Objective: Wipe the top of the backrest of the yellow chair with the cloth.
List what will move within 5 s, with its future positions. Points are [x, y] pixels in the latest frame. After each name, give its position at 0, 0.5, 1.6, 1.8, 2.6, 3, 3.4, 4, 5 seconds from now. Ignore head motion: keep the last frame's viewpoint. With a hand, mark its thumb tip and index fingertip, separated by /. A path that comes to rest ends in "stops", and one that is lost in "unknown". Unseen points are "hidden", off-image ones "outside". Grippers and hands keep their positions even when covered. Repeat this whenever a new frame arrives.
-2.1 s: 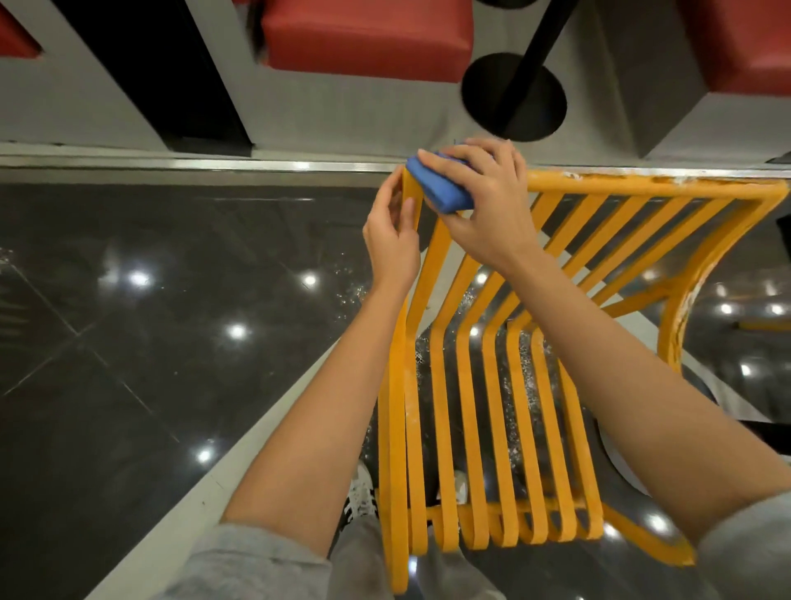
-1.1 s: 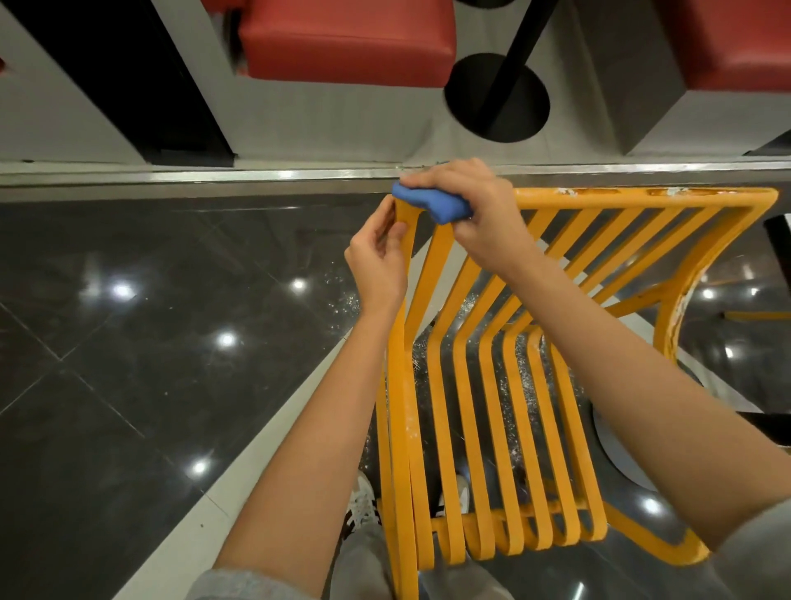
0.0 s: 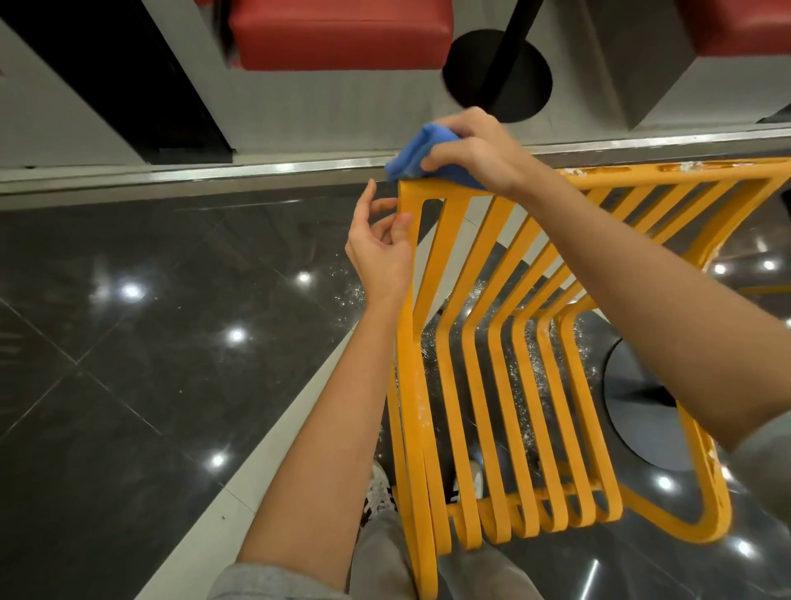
blue cleaning cloth: [426, 156] [471, 181] [513, 180] [444, 176] [564, 164] [583, 149] [569, 151] [511, 163] [589, 171]
left hand: [401, 218]/[370, 188] [401, 218]/[372, 188] [404, 217]/[368, 188] [400, 217]/[353, 185] [467, 191]/[460, 149] [444, 189]/[461, 148] [440, 190]/[458, 146] stops
right hand: [421, 164]/[431, 172] [468, 189]/[452, 164] [510, 195]/[507, 155] [437, 193]/[428, 158] [548, 170]/[548, 146] [577, 151]/[571, 154] [564, 143]/[571, 168] [496, 163]/[503, 181] [588, 189]/[582, 157]

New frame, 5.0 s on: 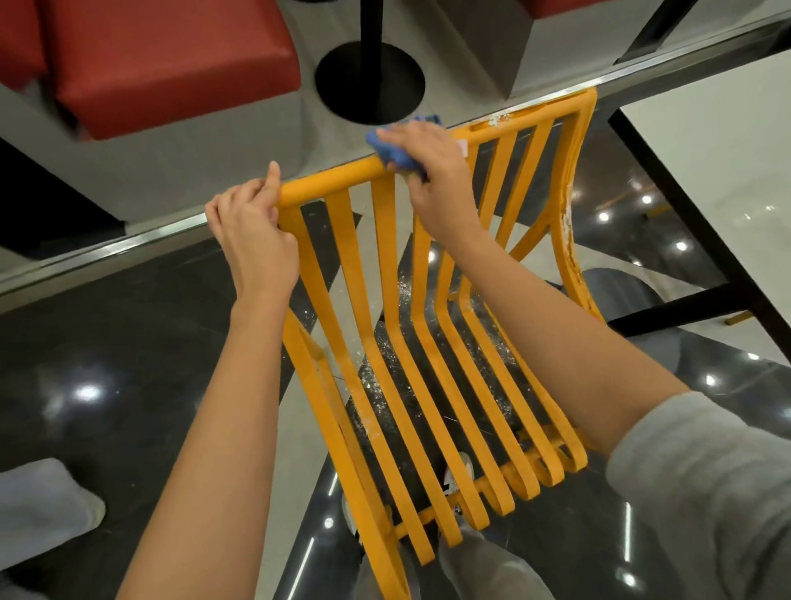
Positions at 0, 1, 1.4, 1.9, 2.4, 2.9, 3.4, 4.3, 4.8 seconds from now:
blue cleaning cloth: [398, 148] [299, 163] [360, 154] [469, 125] [485, 133] [455, 114] [409, 127] [492, 124] [600, 90]
left hand: [258, 212]/[264, 162] [258, 215]/[224, 145] [261, 213]/[252, 161] [364, 159]/[350, 138] [383, 160]/[386, 144] [384, 162]/[384, 133] [387, 162]/[384, 133] [385, 160]/[384, 136] [414, 150]/[399, 127]
right hand: [405, 165]/[387, 137] [285, 171]/[288, 178] [342, 161]/[340, 135] [484, 147]/[454, 112] [487, 146]/[466, 125] [438, 107]/[461, 114] [397, 133]/[418, 137] [492, 138]/[471, 116] [618, 81]/[616, 51]

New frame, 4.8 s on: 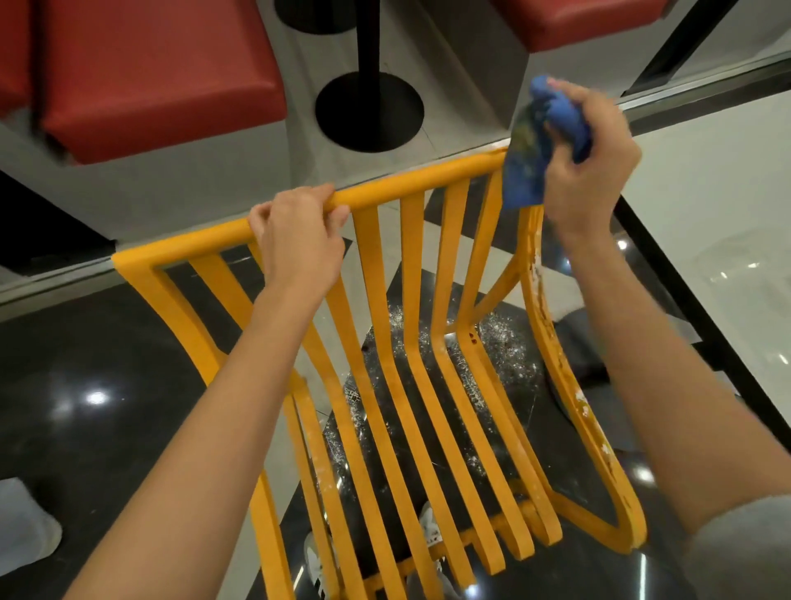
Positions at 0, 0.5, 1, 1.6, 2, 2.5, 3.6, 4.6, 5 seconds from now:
blue cleaning cloth: [541, 139] [527, 133] [447, 144] [437, 154] [474, 264] [449, 224] [554, 184] [554, 172] [546, 191]
left hand: [336, 198]/[325, 172] [396, 180]/[409, 157] [378, 186]/[387, 165] [376, 185]/[381, 166] [376, 184]/[385, 165] [375, 180]/[382, 161] stops
right hand: [559, 131]/[556, 99] [517, 137]/[513, 131] [429, 144]/[445, 162] [421, 137]/[440, 162] [497, 226]/[483, 240] [483, 197]/[455, 202] [571, 173]/[557, 165] [537, 177]/[554, 162] [532, 189]/[547, 189]

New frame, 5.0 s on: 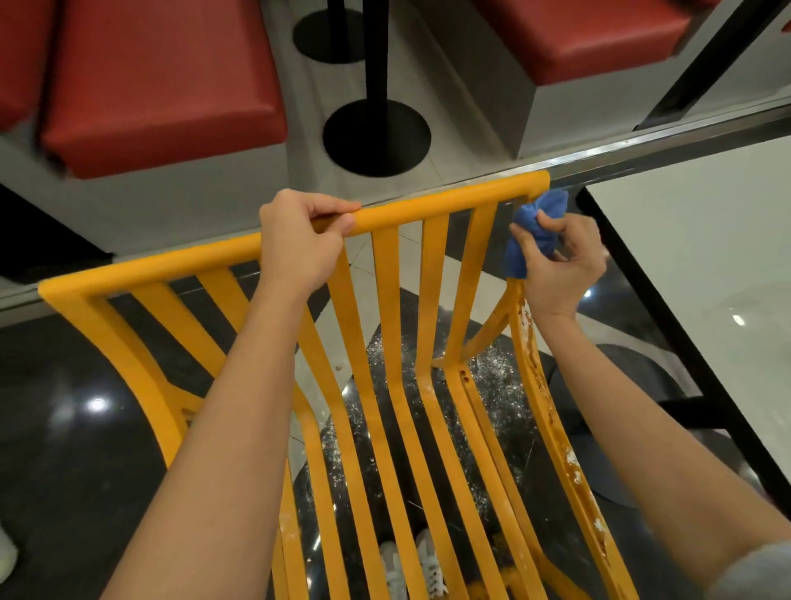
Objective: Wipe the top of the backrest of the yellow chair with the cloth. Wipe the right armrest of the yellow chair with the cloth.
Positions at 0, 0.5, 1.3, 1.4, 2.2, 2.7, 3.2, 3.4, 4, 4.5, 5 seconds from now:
blue cleaning cloth: [535, 230] [527, 291] [527, 293] [530, 280] [533, 241] [537, 317] [533, 242] [535, 322] [536, 335] [535, 323] [536, 337]
left hand: [346, 208]/[353, 192] [346, 211]/[352, 193] [522, 231]/[538, 175] [518, 224]/[551, 168] [507, 202]/[557, 169] [492, 214]/[553, 169] [492, 210]/[546, 165] [495, 210]/[548, 166] [504, 219]/[545, 163] [510, 220]/[547, 160] [505, 237]/[557, 176]
right hand: [520, 227]/[536, 227] [517, 283]/[530, 279] [527, 283]/[545, 262] [537, 269]/[543, 252] [528, 243]/[552, 223] [533, 310]/[554, 299] [530, 236]/[546, 222] [526, 313]/[540, 300] [526, 325]/[538, 315] [522, 318]/[534, 307] [526, 324]/[536, 317]

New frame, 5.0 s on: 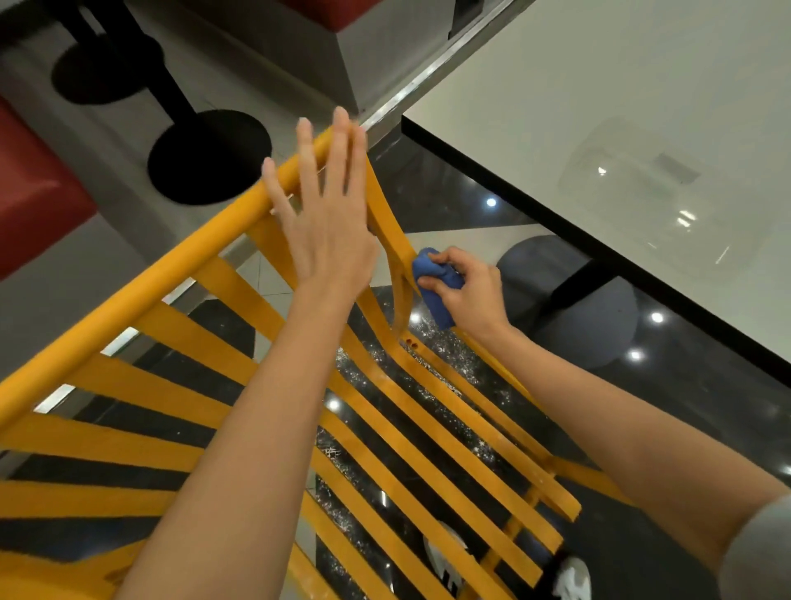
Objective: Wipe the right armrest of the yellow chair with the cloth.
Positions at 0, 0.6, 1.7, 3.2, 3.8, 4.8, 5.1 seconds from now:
blue cleaning cloth: [436, 283] [459, 312] [482, 328] [502, 351] [469, 315] [441, 283] [474, 321]
left hand: [347, 206]/[355, 119] [409, 294]/[428, 243] [414, 278]/[424, 254] [435, 321]/[450, 284] [410, 313]/[400, 291] [427, 300]/[443, 288] [427, 301]/[436, 287]
right hand: [421, 276]/[426, 264] [450, 326]/[455, 303] [469, 334]/[473, 318] [492, 354]/[489, 328] [462, 321]/[460, 296] [430, 271]/[425, 256] [459, 308]/[455, 291]

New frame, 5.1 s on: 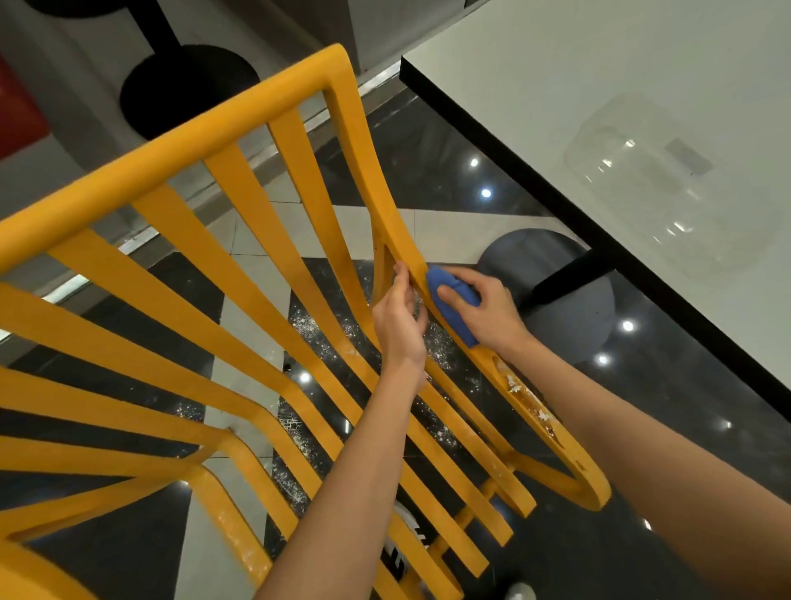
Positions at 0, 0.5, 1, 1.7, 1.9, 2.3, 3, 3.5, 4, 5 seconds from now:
blue cleaning cloth: [452, 301] [458, 310] [464, 337] [539, 357] [503, 367] [503, 363] [510, 376] [544, 401] [528, 393] [587, 459]
left hand: [404, 271]/[416, 258] [399, 274]/[408, 262] [393, 282]/[405, 265] [427, 288]/[405, 263] [470, 363]/[476, 304] [459, 376]/[475, 314] [439, 372]/[457, 308] [439, 370]/[459, 307] [436, 369]/[458, 305] [479, 414]/[510, 356]
right hand: [438, 284]/[436, 267] [444, 309]/[449, 284] [455, 356]/[453, 326] [537, 334]/[536, 319] [486, 379]/[485, 349] [493, 360]/[492, 344] [509, 375]/[496, 368] [538, 414]/[528, 401] [519, 398]/[520, 373] [572, 463]/[579, 439]

